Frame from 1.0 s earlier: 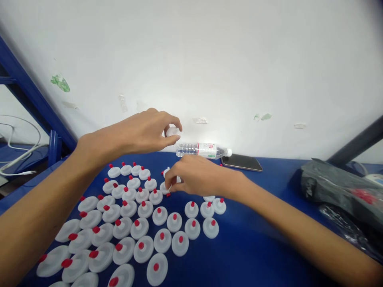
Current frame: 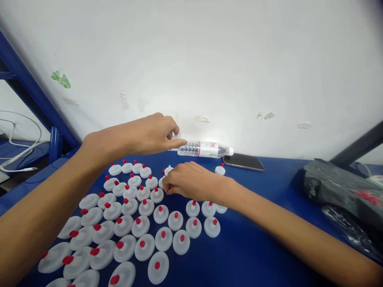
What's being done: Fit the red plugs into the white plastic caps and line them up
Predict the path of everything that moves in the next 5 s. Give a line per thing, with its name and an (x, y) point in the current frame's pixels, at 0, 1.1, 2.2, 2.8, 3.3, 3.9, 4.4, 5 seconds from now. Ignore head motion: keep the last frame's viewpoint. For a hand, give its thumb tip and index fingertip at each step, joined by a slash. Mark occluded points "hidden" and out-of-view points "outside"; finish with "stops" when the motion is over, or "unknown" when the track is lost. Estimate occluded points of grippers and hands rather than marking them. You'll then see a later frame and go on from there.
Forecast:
white plastic cap with red plug: (175, 139) (178, 140) (202, 168) stops
white T-shaped plastic piece: (199, 179) (199, 179) (199, 179) (197, 166) hidden hidden hidden hidden
white plastic cap: (181, 171) (181, 171) (181, 171) (181, 171) (181, 171) (187, 173) (193, 174) (194, 173)
left hand: (186, 144)/(171, 148) (191, 150)/(171, 151) (188, 145)/(182, 147) (186, 146)/(187, 145) unknown
right hand: (171, 189)/(173, 196) (181, 138)/(180, 141) (203, 168)/(201, 164) (199, 169)/(199, 170) (187, 138)/(186, 146) (180, 159)/(183, 168) (184, 167)/(183, 170) (189, 132)/(182, 129)

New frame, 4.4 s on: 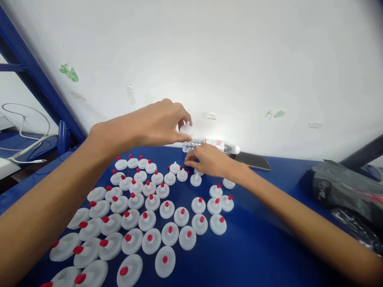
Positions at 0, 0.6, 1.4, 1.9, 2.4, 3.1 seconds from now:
white plastic cap with red plug: (186, 130) (182, 133) (190, 134) (194, 135) (208, 163) (214, 180)
left hand: (191, 140)/(188, 130) (188, 144)/(181, 138) (196, 144)/(187, 136) (204, 144)/(202, 111) (182, 149)/(176, 149) (154, 172)/(148, 175)
right hand: (190, 163)/(188, 166) (197, 128)/(190, 125) (192, 125)/(190, 123) (192, 128)/(191, 134) (201, 159)/(204, 161) (213, 178)/(213, 179)

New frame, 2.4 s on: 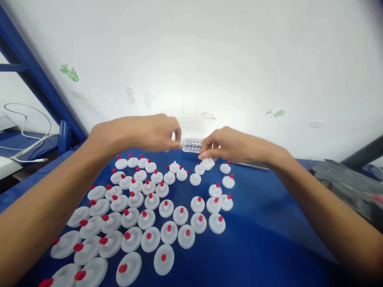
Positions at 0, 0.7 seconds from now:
white plastic cap with red plug: (208, 163) (213, 180)
left hand: (181, 148)/(175, 149) (154, 172)/(147, 174)
right hand: (200, 158)/(203, 160) (212, 177)/(212, 179)

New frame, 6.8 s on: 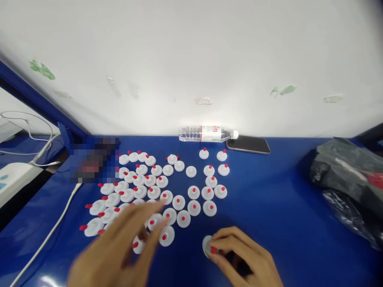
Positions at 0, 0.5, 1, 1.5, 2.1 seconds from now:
left hand: (163, 218)/(165, 200) (148, 177)/(150, 178) (140, 172)/(145, 173) (149, 175)/(151, 179) (147, 172)/(149, 176)

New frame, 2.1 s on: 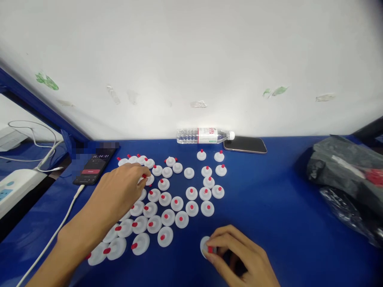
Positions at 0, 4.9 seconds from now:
white plastic cap with red plug: (148, 179) (212, 286)
right hand: (206, 251)/(206, 255) outside/(191, 255)

